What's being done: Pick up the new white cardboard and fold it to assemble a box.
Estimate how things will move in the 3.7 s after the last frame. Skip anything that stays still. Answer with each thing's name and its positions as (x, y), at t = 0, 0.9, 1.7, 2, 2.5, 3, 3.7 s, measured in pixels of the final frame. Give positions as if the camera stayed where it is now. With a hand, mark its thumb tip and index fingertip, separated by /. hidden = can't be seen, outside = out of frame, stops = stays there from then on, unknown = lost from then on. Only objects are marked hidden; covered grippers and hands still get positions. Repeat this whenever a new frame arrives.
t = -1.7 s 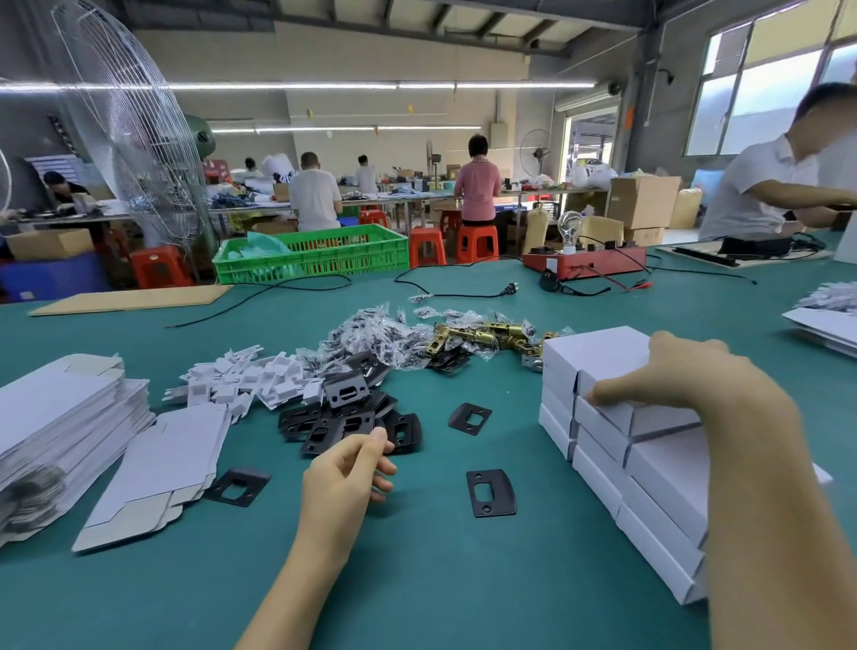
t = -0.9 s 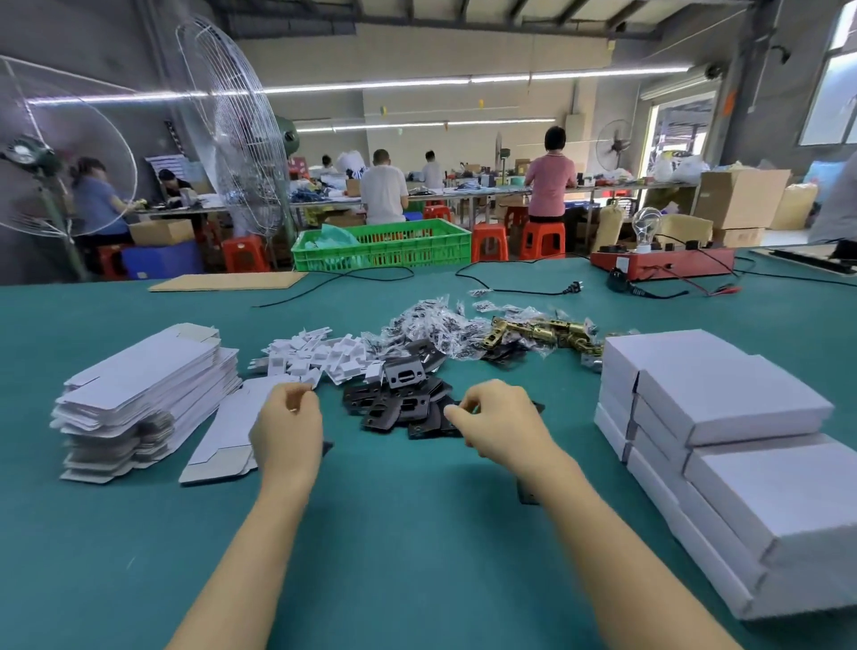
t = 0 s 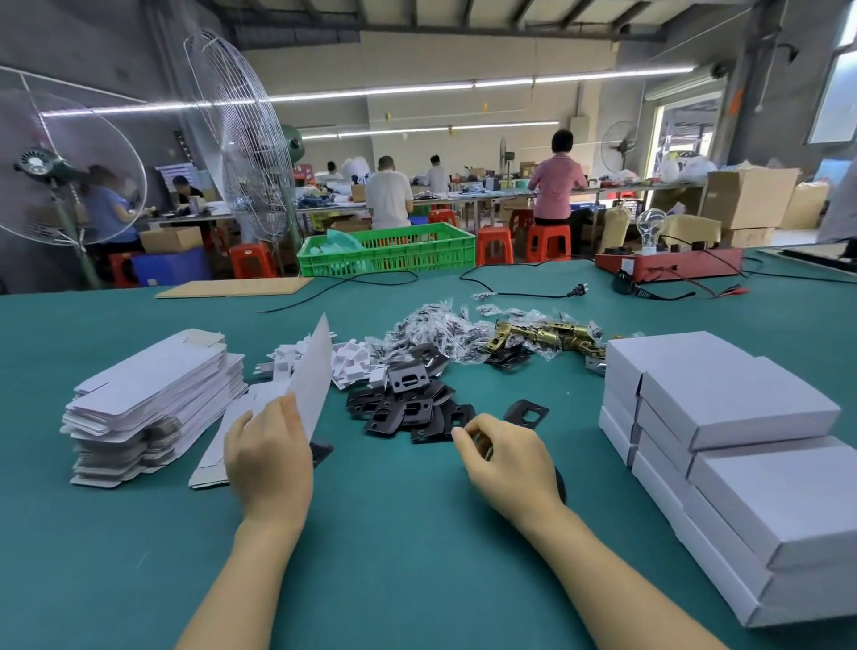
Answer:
white cardboard folding box: (308, 382) (461, 394) (459, 382) (444, 378) (444, 388) (456, 390) (435, 373)
left hand: (270, 408)/(284, 430) (428, 429)/(413, 398) (434, 420)/(438, 432) (441, 409)/(439, 405) (433, 416)/(447, 413) (444, 408)/(448, 401) (419, 369)/(409, 361)
right hand: (456, 428)/(470, 449) (450, 460)/(470, 390) (481, 436)/(497, 366) (473, 443)/(484, 365) (462, 384)/(467, 380) (476, 378)/(471, 375) (471, 349)/(484, 336)

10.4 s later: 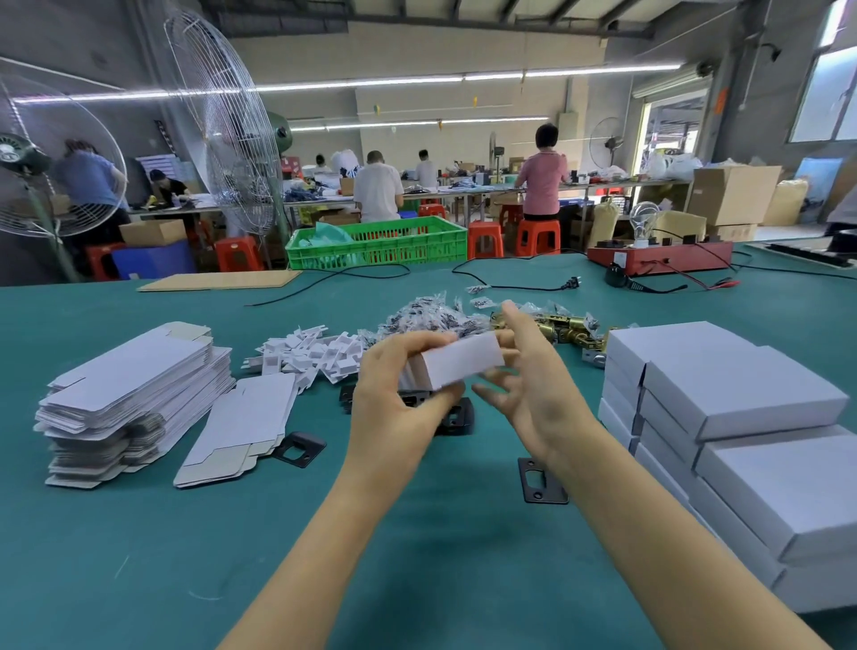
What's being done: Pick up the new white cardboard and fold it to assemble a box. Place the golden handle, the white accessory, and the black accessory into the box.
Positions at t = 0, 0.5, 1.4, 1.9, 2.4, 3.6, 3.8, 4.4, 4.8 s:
white cardboard folding box: (453, 363) (454, 390) (395, 396) (403, 395) (403, 395) (422, 405) (423, 403) stops
golden latch handle: (591, 340) (591, 340) (591, 340) (591, 340) (603, 344) (499, 313) (472, 301) (408, 331) (417, 348)
left hand: (457, 387)/(448, 342) (463, 416)/(431, 364) (414, 409)/(400, 397) (421, 408)/(411, 396) (423, 409)/(412, 397) (436, 425)/(424, 402) (437, 426)/(426, 400) stops
right hand: (492, 307)/(473, 339) (466, 400)/(463, 376) (516, 411)/(531, 404) (523, 370)/(525, 368) (581, 334)/(605, 329) (536, 271)/(537, 275) (506, 242)/(502, 251) (419, 268)/(424, 271) (414, 296)/(421, 295)

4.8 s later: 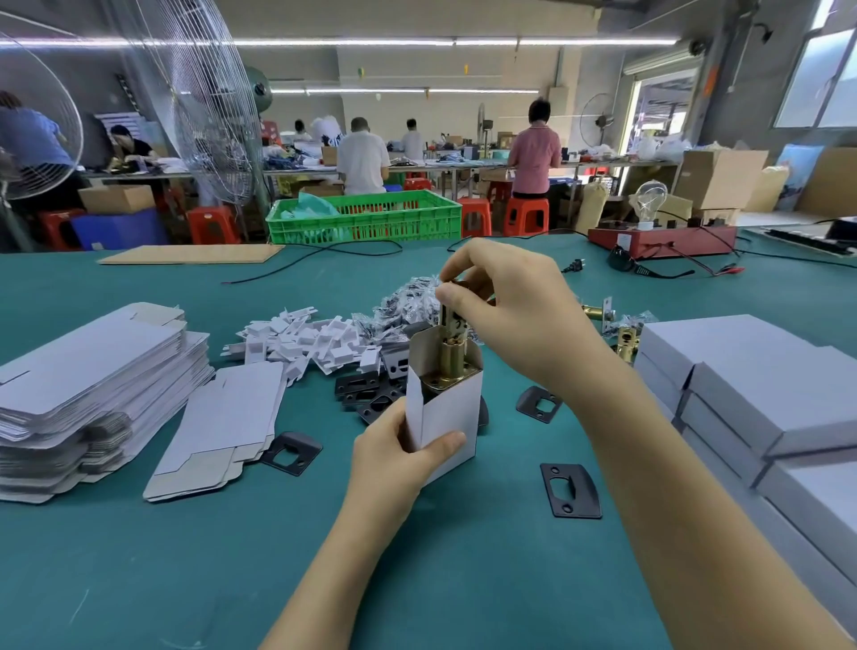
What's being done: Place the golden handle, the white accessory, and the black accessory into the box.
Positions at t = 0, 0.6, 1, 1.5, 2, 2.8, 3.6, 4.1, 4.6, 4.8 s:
white cardboard folding box: (445, 409) (444, 407) (442, 404) (445, 406) (429, 398) (414, 398) (418, 404) (437, 415) stops
small white plastic accessory: hidden hidden hidden hidden hidden hidden hidden (505, 310) (472, 302) (447, 326)
black strike plate: (540, 403) (540, 403) (540, 403) (536, 405) (476, 418) (541, 408) stops
left hand: (460, 433)/(444, 401) (457, 432)/(444, 400) (465, 435)/(445, 399) (453, 428)/(446, 421) (436, 422)/(414, 445) (431, 413)/(412, 421) (434, 407)/(419, 414) (454, 415)/(440, 409) stops
right hand: (438, 281)/(444, 280) (443, 356)/(448, 308) (509, 342)/(524, 335) (525, 405)/(549, 397) (451, 399)/(472, 383) (457, 347)/(467, 354) unknown

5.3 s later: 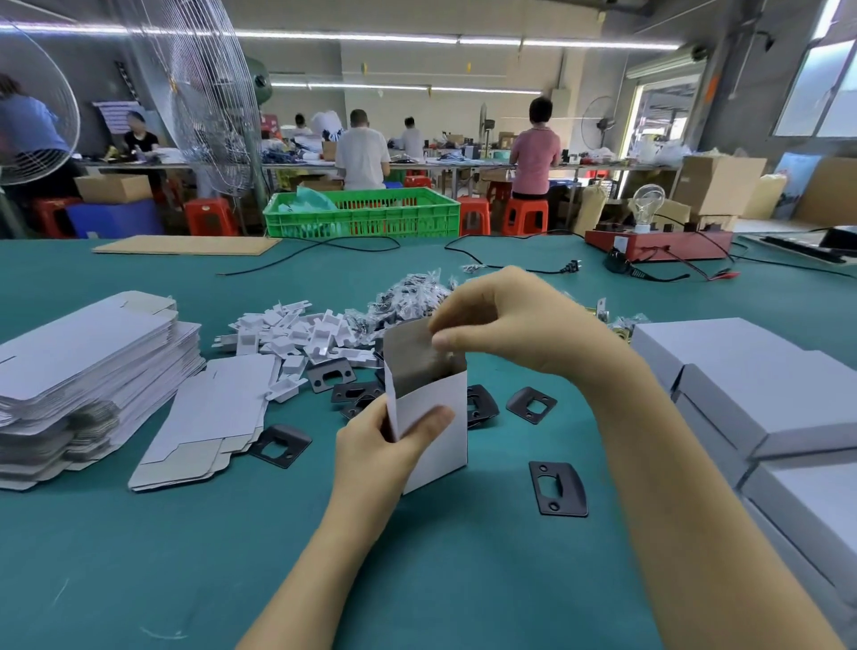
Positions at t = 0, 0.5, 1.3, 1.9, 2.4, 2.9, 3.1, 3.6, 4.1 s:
white cardboard folding box: (428, 410) (429, 404) (427, 404) (434, 406) (434, 411) (431, 419) (431, 413) (420, 402) (407, 397)
black strike plate: (532, 405) (532, 404) (536, 383) (511, 304) (453, 326) (423, 389) hidden hidden hidden
left hand: (443, 409)/(435, 402) (444, 408)/(433, 399) (443, 406)/(433, 397) (452, 415)/(438, 403) (449, 412)/(436, 407) (449, 412)/(436, 401) (448, 413)/(435, 394) (442, 413)/(423, 398) (429, 403)/(411, 394)
right hand: (436, 341)/(429, 336) (541, 381)/(533, 375) (521, 361)/(536, 382) (541, 335)/(508, 300) (464, 311)/(465, 319) (429, 365)/(417, 373) (440, 334)/(429, 346) (525, 322)/(528, 343) (485, 355)/(480, 352)

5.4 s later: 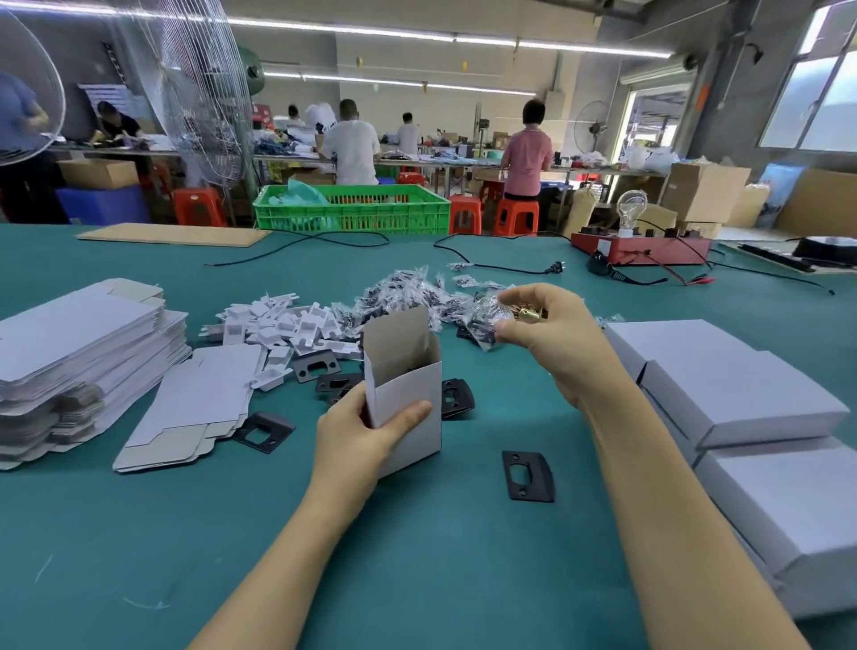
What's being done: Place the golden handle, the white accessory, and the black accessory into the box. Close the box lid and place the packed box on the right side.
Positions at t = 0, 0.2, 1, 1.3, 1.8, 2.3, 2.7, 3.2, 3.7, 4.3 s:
white cardboard folding box: (404, 397) (414, 400) (419, 409) (414, 400) (434, 406) (460, 426) (458, 426) (459, 431) stops
clear bag of dark screws: (485, 323) (476, 325) (415, 377) (408, 367) (425, 369) (461, 392) (467, 396) (466, 396) hidden hidden
left hand: (424, 402)/(405, 384) (432, 410)/(419, 387) (440, 414)/(429, 377) (433, 407)/(421, 382) (453, 408)/(441, 379) (438, 368)/(479, 373) (437, 384)/(462, 366) (431, 372)/(449, 352) (437, 374)/(458, 380) (437, 386)/(453, 364)
right hand: (493, 325)/(494, 301) (499, 321)/(487, 299) (426, 336)/(402, 332) (449, 304)/(440, 305) (469, 327)/(425, 367) (502, 366)/(442, 374) (490, 364)/(441, 371) (490, 375)/(475, 356) (501, 373)/(477, 380) (489, 384)/(480, 367)

